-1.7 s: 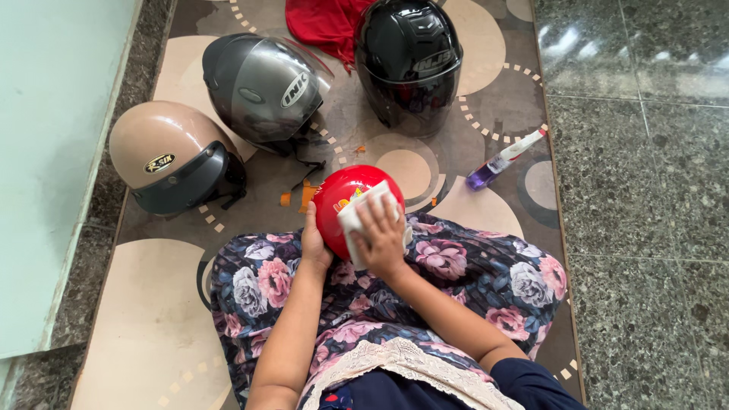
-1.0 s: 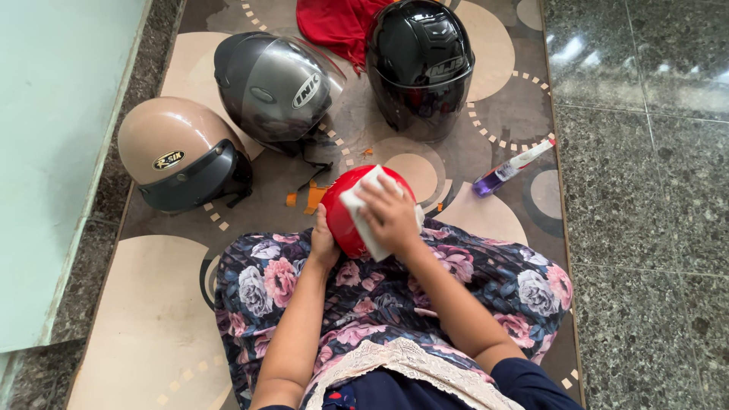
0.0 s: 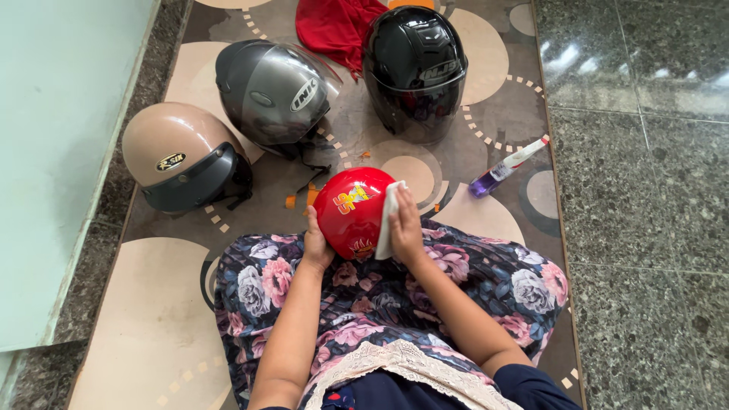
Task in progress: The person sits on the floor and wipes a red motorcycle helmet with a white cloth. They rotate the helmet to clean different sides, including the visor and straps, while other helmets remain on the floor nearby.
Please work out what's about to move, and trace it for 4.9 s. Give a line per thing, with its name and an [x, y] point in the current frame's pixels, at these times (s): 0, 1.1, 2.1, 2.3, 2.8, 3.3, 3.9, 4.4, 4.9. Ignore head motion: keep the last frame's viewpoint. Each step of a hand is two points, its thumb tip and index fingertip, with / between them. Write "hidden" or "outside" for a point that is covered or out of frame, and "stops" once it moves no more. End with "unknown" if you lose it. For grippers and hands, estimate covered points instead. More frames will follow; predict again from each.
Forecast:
red helmet: [358, 212] [350, 201] [356, 211] [356, 212] [374, 210] [368, 208] [361, 211] [358, 212] [362, 207]
white cloth: [388, 219] [380, 215] [388, 192] [396, 203] [356, 222] [352, 214] [407, 228] [399, 222] [362, 225]
left hand: [307, 207]/[336, 199] [367, 255]/[367, 235] [373, 263]/[369, 235] [371, 270]/[372, 242] [373, 268]/[375, 237] [375, 268]/[372, 235] [370, 254]/[370, 231] [346, 257]/[361, 231] [312, 222]/[347, 210]
right hand: [391, 212]/[395, 188] [379, 211]/[383, 189] [383, 176]/[377, 163] [395, 188]/[392, 172] [331, 251]/[321, 234] [323, 231]/[320, 212] [416, 203]/[402, 197] [399, 217]/[400, 194] [348, 252]/[345, 240]

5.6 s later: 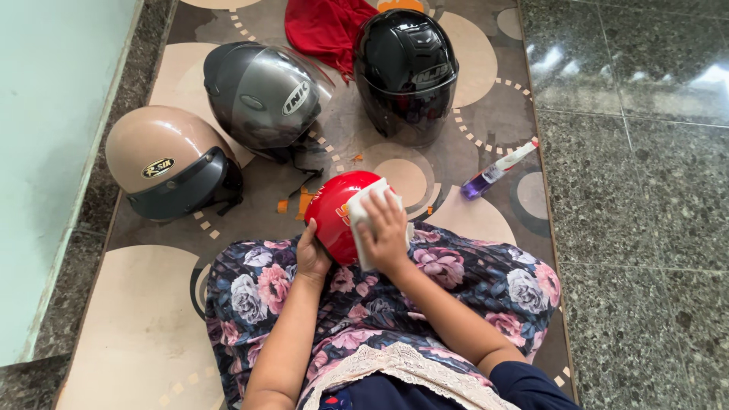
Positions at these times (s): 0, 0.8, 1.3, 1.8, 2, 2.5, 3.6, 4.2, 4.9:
red helmet: [352, 216] [354, 203] [349, 208] [345, 207] [338, 205] [340, 205] [365, 222] [371, 220] [368, 227]
white cloth: [369, 216] [351, 200] [369, 218] [355, 221] [328, 249] [355, 187] [394, 193] [356, 223] [369, 184]
left hand: [311, 219]/[326, 207] [328, 224]/[337, 210] [300, 219]/[327, 203] [307, 221]/[339, 209] [292, 221]/[335, 210] [305, 220]/[337, 204] [367, 262]/[370, 242] [370, 260]/[372, 245] [318, 220]/[353, 217]
right hand: [359, 225]/[364, 199] [328, 218]/[325, 201] [364, 234]/[358, 216] [333, 233]/[342, 200] [315, 265]/[309, 238] [351, 168]/[353, 153] [385, 170]/[379, 171] [329, 235]/[331, 211] [359, 172]/[358, 172]

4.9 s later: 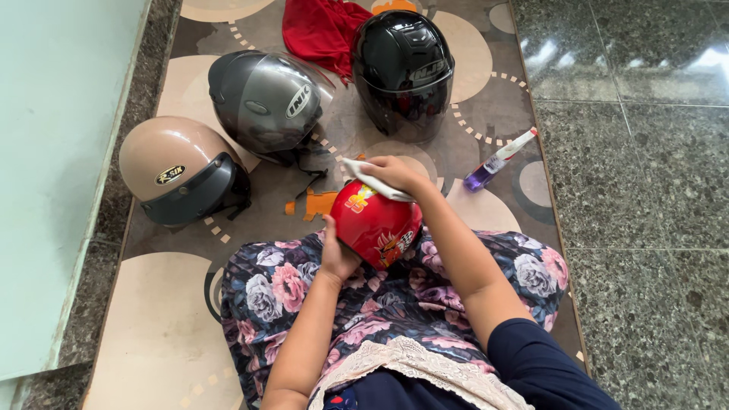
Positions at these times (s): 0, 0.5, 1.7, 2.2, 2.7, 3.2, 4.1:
red helmet: [375, 221] [360, 213] [368, 211] [354, 212] [372, 233] [384, 230] [398, 237]
white cloth: [374, 180] [410, 217] [372, 218] [361, 230] [391, 221] [409, 236] [420, 190]
left hand: [326, 216]/[360, 213] [318, 228]/[342, 211] [374, 257]/[375, 232] [314, 216]/[356, 206] [396, 254]/[396, 244] [384, 233]/[380, 238] [365, 228]/[368, 197]
right hand: [363, 168]/[363, 169] [419, 205]/[411, 187] [355, 228]/[352, 206] [352, 251]/[344, 235] [357, 234]/[363, 214] [396, 227]/[404, 226] [411, 179]/[413, 167]

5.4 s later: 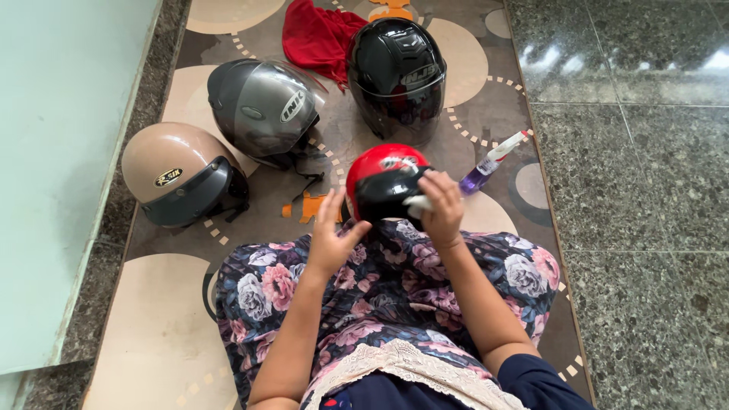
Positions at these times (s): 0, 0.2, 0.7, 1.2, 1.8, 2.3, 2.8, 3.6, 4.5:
red helmet: [387, 189] [375, 199] [379, 199] [392, 198] [409, 198] [388, 193] [362, 200] [361, 204] [358, 196]
white cloth: [419, 205] [409, 221] [436, 193] [399, 213] [418, 218] [446, 171] [368, 208] [397, 177] [350, 234]
left hand: [369, 226]/[343, 188] [374, 231]/[360, 194] [363, 224]/[357, 191] [370, 224]/[365, 201] [382, 209]/[405, 210] [349, 209]/[366, 202] [326, 218]/[338, 210] [313, 203]/[326, 205] [306, 199]/[333, 194]
right hand: [424, 194]/[422, 178] [404, 214]/[396, 203] [440, 187]/[441, 175] [363, 226]/[362, 210] [393, 219]/[397, 211] [458, 161]/[447, 168] [328, 226]/[329, 203] [404, 173]/[393, 167] [340, 267]/[329, 247]

